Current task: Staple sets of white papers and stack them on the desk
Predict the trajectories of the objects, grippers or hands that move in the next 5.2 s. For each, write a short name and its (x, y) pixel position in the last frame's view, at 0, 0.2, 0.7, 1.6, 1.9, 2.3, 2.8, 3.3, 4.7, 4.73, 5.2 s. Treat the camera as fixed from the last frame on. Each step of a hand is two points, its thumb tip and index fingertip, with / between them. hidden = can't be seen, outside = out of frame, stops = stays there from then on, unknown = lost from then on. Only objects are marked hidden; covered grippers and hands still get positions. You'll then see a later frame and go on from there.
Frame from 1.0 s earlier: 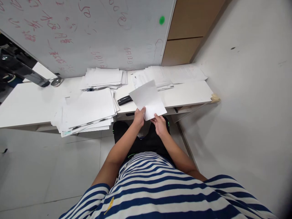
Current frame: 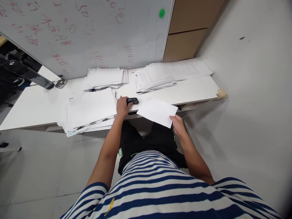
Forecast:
set of white papers: (157, 111) (155, 112) (153, 112) (150, 109) (151, 108) (151, 108) (150, 108) (150, 108) (162, 109) (162, 109) (135, 86)
left hand: (131, 103)/(129, 99) (131, 103)/(130, 99) (132, 104)/(131, 100) (133, 105)/(130, 100) (137, 90)/(135, 91) (142, 93)/(136, 88) (142, 93)/(137, 87) (127, 94)/(129, 97) (126, 95)/(128, 100) stops
right hand: (169, 116)/(167, 115) (166, 114)/(165, 114) (166, 112)/(164, 111) (161, 106)/(161, 106) (162, 104)/(161, 104) (163, 110)/(162, 113) (162, 112)/(162, 117) (163, 111)/(163, 118) (176, 114)/(174, 118) (176, 115)/(174, 118) (147, 87)/(148, 92)

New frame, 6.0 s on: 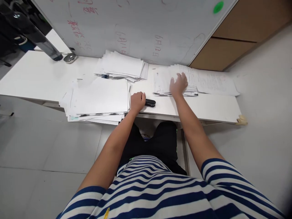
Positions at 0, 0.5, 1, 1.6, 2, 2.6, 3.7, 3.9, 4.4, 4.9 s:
set of white papers: hidden hidden hidden (180, 78) (184, 75) (208, 78) (177, 110) (178, 111) (180, 117) (216, 121)
single white paper sheet: hidden hidden hidden hidden hidden hidden (174, 99) (174, 100) (171, 98) (150, 39)
left hand: (144, 93)/(143, 99) (144, 92)/(142, 99) (143, 93)/(141, 99) (143, 93)/(141, 99) (143, 92)/(142, 99) (143, 92)/(143, 95) (164, 103)/(161, 102) (163, 103)/(158, 100) (161, 102)/(157, 99) (153, 53)/(147, 57)
right hand: (171, 77)/(175, 74) (180, 80)/(182, 78) (181, 80)/(184, 78) (182, 79)/(183, 82) (185, 78)/(187, 80) (211, 90)/(208, 88) (190, 121)/(184, 117) (192, 119)/(183, 118) (192, 120)/(184, 123) (217, 130)/(208, 137)

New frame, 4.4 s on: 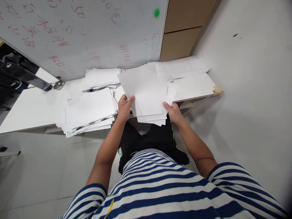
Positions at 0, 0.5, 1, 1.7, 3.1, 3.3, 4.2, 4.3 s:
set of white papers: (154, 103) (186, 97) (205, 113) (147, 82) (150, 83) (152, 86) (148, 91) (146, 89)
single white paper sheet: (142, 90) (113, 51) (151, 71) hidden hidden hidden (146, 73) (146, 73)
left hand: (133, 96)/(132, 95) (117, 61)/(114, 66) (159, 74)/(155, 74) (139, 90)/(139, 88) (142, 92)/(141, 92) (144, 92)/(141, 92) (144, 95)/(144, 95) (143, 95)/(143, 95)
right hand: (163, 102)/(161, 108) (188, 104)/(187, 113) (205, 120)/(199, 122) (158, 86)/(159, 82) (159, 86)/(161, 84) (160, 87)/(161, 87) (155, 93)/(158, 89) (156, 95)/(160, 90)

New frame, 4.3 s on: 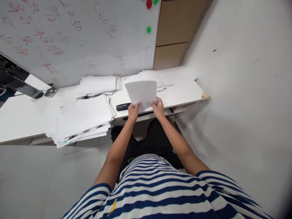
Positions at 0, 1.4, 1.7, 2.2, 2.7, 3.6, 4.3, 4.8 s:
set of white papers: (142, 95) (148, 114) (145, 114) (145, 110) (146, 111) (159, 106) (104, 86) (100, 83)
left hand: (140, 101)/(139, 101) (129, 109)/(127, 105) (128, 107)/(122, 99) (134, 96)/(130, 94) (134, 94)/(129, 93) (124, 102)/(126, 107) stops
right hand: (151, 101)/(155, 96) (158, 119)/(157, 118) (156, 115)/(155, 115) (158, 111)/(158, 112) (157, 116)/(157, 117) (172, 113)/(172, 116) (119, 84)/(122, 90) (136, 86)/(138, 82)

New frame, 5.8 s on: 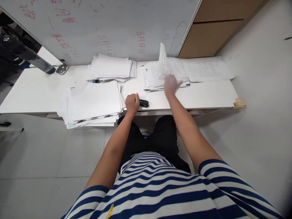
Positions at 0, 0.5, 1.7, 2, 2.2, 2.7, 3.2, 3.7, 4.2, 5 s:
black stapler: (141, 103) (139, 102) (139, 112) (139, 112) (139, 112) (139, 112) (139, 112) (139, 112) (143, 104) (148, 108)
set of white papers: (165, 63) (171, 67) (167, 109) (169, 108) (171, 108) (184, 88) (171, 99) (174, 102) (170, 115) (161, 111)
left hand: (137, 94)/(137, 100) (134, 93)/(136, 97) (153, 94)/(148, 98) (156, 98)/(153, 97) (157, 102)/(156, 99) (160, 91)/(157, 86) (159, 96)/(155, 95) (162, 106)/(158, 104) (139, 102)/(138, 97) (145, 96)/(143, 92)
right hand: (169, 73)/(165, 77) (180, 82)/(172, 85) (185, 116)/(177, 96) (178, 106)/(177, 104) (180, 105)/(181, 109) (181, 95)/(185, 88) (173, 99)/(177, 94) (176, 114)/(175, 112) (178, 122)/(177, 119) (173, 115)/(171, 113)

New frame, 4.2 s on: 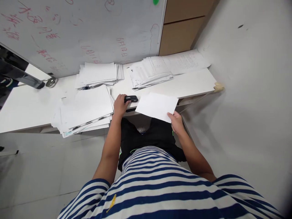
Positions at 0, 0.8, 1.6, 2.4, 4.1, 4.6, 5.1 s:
black stapler: (129, 99) (131, 99) (130, 95) (132, 98) (120, 101) (123, 99) (126, 98)
set of white papers: (157, 106) (149, 104) (150, 104) (150, 103) (97, 73) stops
left hand: (130, 100)/(128, 96) (133, 93)/(131, 91) (141, 89)/(141, 90) (129, 91)/(131, 97) (128, 95)/(130, 100) stops
right hand: (167, 113)/(167, 111) (161, 107)/(160, 106) (161, 108)/(160, 108) (163, 106)/(162, 108) (110, 72)/(115, 69) (152, 75)/(157, 70) (153, 74)/(156, 72)

